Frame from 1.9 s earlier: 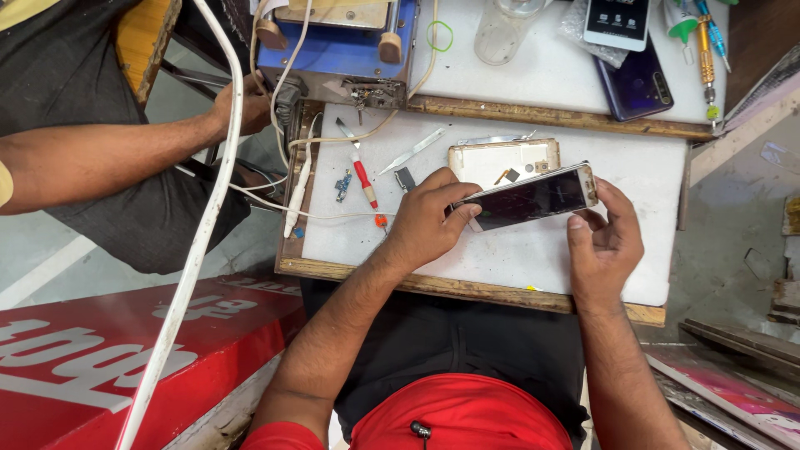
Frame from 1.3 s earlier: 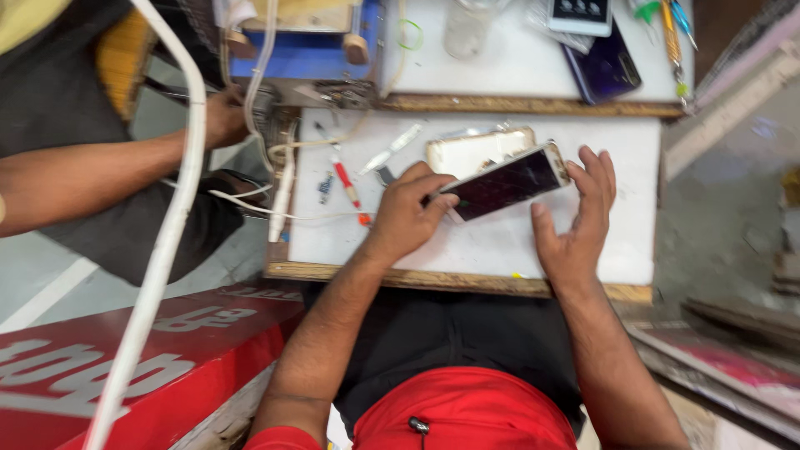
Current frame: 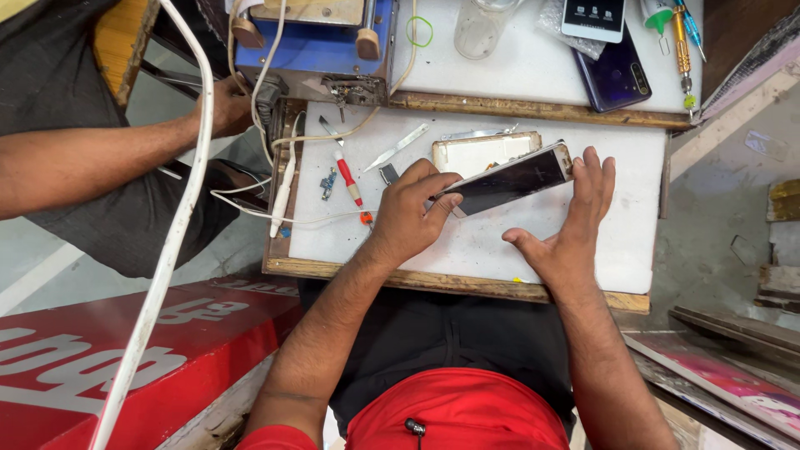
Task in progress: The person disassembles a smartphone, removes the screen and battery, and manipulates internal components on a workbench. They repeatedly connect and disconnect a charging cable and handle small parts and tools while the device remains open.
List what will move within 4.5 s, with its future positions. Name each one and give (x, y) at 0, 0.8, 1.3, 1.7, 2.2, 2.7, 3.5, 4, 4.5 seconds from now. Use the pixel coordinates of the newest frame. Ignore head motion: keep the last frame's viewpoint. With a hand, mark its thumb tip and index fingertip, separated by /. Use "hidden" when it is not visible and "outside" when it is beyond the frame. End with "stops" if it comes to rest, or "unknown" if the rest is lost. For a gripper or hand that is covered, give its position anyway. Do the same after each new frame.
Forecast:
opened smartphone: (506, 181) (512, 188) (512, 221) (504, 236) (495, 230) stops
left hand: (458, 199)/(457, 178) (460, 200)/(461, 180) (459, 232)/(474, 225) (455, 259)/(470, 243) (465, 266)/(464, 242) stops
right hand: (496, 237)/(576, 164) (559, 201)/(574, 173) (614, 201)/(568, 204) (584, 230)/(620, 191) (569, 209)/(564, 197) (579, 204)/(582, 187) (551, 233)/(569, 208) (581, 220)/(582, 202) (562, 239)/(558, 213)

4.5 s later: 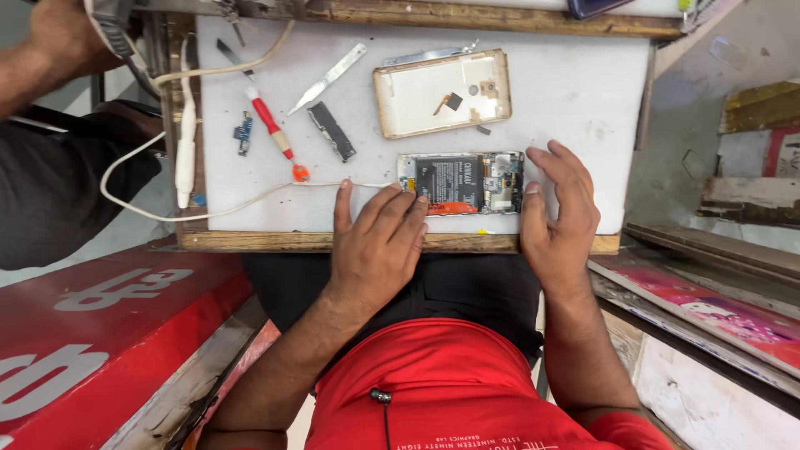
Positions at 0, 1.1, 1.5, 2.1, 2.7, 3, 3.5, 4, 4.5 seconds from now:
metal tweezers: (328, 79) (328, 79) (328, 79) (271, 76) (421, 72) (440, 74) (446, 86) (454, 100) (474, 268)
flat metal pry blade: (428, 55) (428, 55) (428, 55) (428, 55) (428, 55) (428, 55) (457, 53) hidden hidden
left hand: (424, 227)/(423, 200) (411, 215)/(411, 193) (318, 130)/(296, 99) (244, 100)/(235, 94) (393, 58)/(394, 52) (406, 61)/(408, 57) (408, 69)/(414, 41) (421, 81)/(441, 46) (465, 260)/(479, 232)
right hand: (536, 187)/(532, 157) (504, 212)/(519, 162) (515, 205)/(534, 159) (516, 203)/(535, 156) (518, 202)/(537, 156) (516, 203)/(535, 156) (516, 201)/(536, 155) (525, 199)/(543, 157) (492, 254)/(480, 224)

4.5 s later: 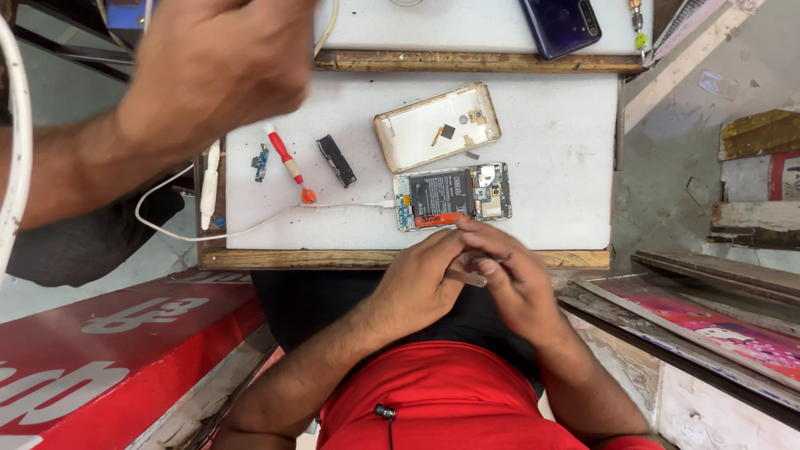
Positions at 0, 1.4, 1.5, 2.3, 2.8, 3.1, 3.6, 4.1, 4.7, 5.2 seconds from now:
opened smartphone: (452, 196) (452, 196) (452, 196) (450, 200) (453, 150) (454, 151) (447, 191) (451, 197) stops
metal tweezers: (468, 273) (553, 121) (557, 116) (556, 124) stops
left hand: (461, 269)/(473, 242) (378, 227)/(386, 215) (378, 228)/(390, 213) (406, 231)/(418, 204) (409, 138)/(409, 136) (409, 140)/(409, 140) (416, 227)/(416, 202) (402, 234)/(411, 211) (405, 236)/(413, 192) (408, 240)/(414, 210)
right hand: (485, 261)/(473, 234) (565, 162)/(537, 128) (571, 166)/(542, 127) (488, 227)/(502, 173) (483, 203)/(481, 171) (522, 181)/(523, 152) (502, 196)/(495, 174) (456, 244)/(450, 213) (412, 274)/(416, 225) (409, 271)/(414, 224)

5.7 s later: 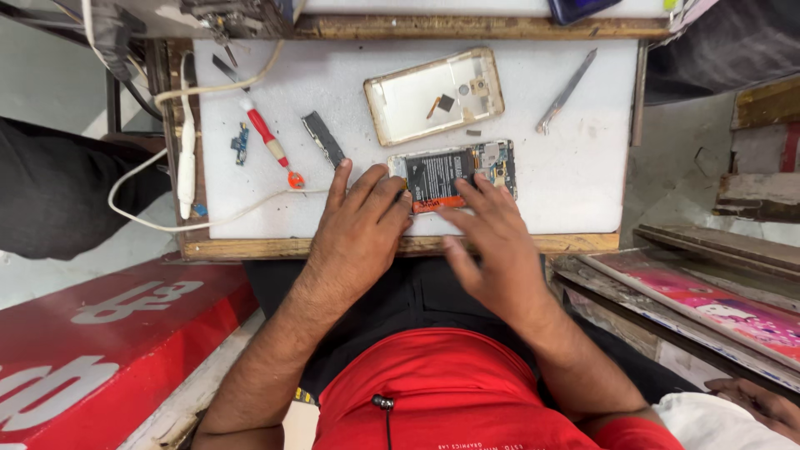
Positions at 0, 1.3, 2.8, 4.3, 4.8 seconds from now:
opened smartphone: (452, 176) (452, 180) (468, 164) (457, 172) (464, 129)
left hand: (407, 223)/(407, 196) (406, 206)/(403, 192) (414, 185)/(417, 162) (405, 200)/(411, 175) (409, 121)/(410, 118)
right hand: (448, 242)/(444, 206) (511, 164)/(507, 147) (511, 165)/(516, 146) (534, 170)/(518, 148) (535, 155)/(544, 105)

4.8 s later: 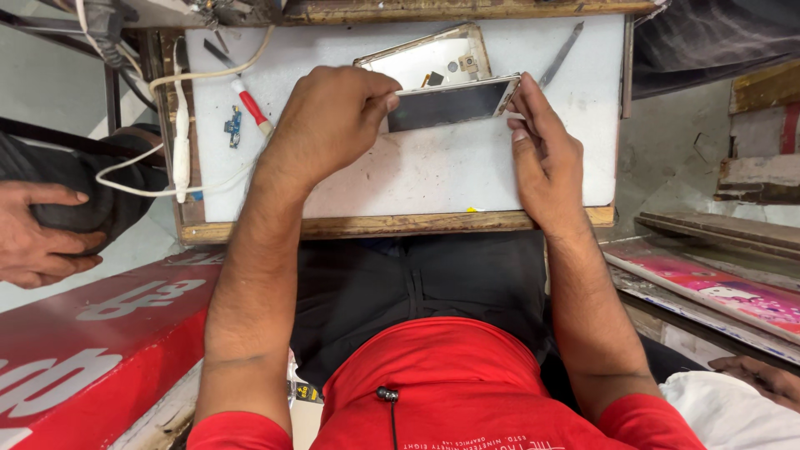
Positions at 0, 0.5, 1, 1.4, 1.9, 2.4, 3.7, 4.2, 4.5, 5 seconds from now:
opened smartphone: (448, 104) (449, 139) (431, 164) stops
red screwdriver: (255, 110) (255, 110) (255, 110) (255, 110) (255, 110) (255, 110) (255, 110) (255, 110) (255, 110) (233, 124)
left hand: (394, 99)/(396, 97) (392, 169)/(401, 145) (386, 198)/(402, 170) (397, 202)/(400, 173) (416, 209)/(405, 172) (419, 208)/(412, 169) outside outside (283, 158)/(270, 132) (255, 153)/(235, 126)
right hand: (520, 129)/(527, 77) (531, 122)/(519, 99) (527, 121)/(517, 103) (515, 131)/(504, 114) (510, 140)/(494, 123) (505, 157)/(487, 138) (493, 162)/(479, 145) (493, 159)/(477, 141) (484, 166)/(465, 147) (434, 201)/(411, 193)

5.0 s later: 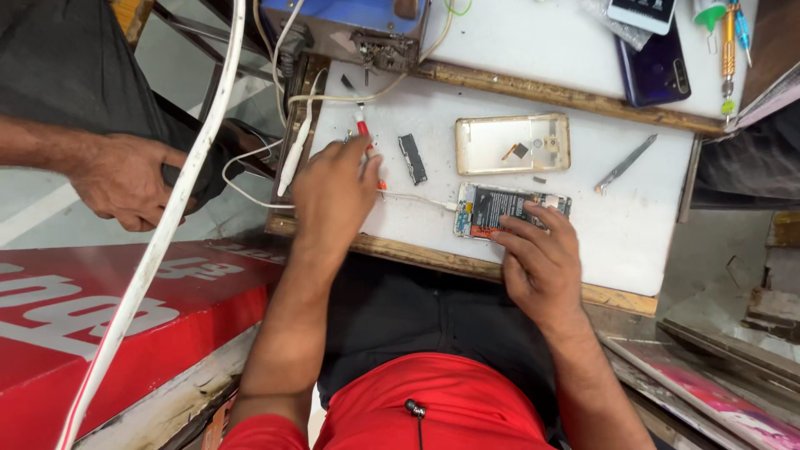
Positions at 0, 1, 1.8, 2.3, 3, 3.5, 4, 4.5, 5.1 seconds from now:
red screwdriver: (366, 138) (393, 115) stops
black speaker module: (412, 159) (428, 147) (436, 184) (405, 161) (420, 159) (423, 148) stops
left hand: (372, 165)/(364, 139) (430, 164)/(421, 118) (416, 186)/(430, 186) (405, 167)/(393, 141) (419, 154)/(420, 124) (442, 214)/(445, 200) (442, 225)/(459, 204) (446, 244)/(467, 216) (459, 248)/(460, 228)
right hand: (514, 247)/(499, 235) (495, 247)/(481, 229) (450, 169)/(444, 148) (487, 184)/(481, 168) (457, 261)/(460, 224) (459, 262)/(463, 227) (459, 261)/(465, 226) (484, 269)/(485, 236) (529, 262)/(533, 232)

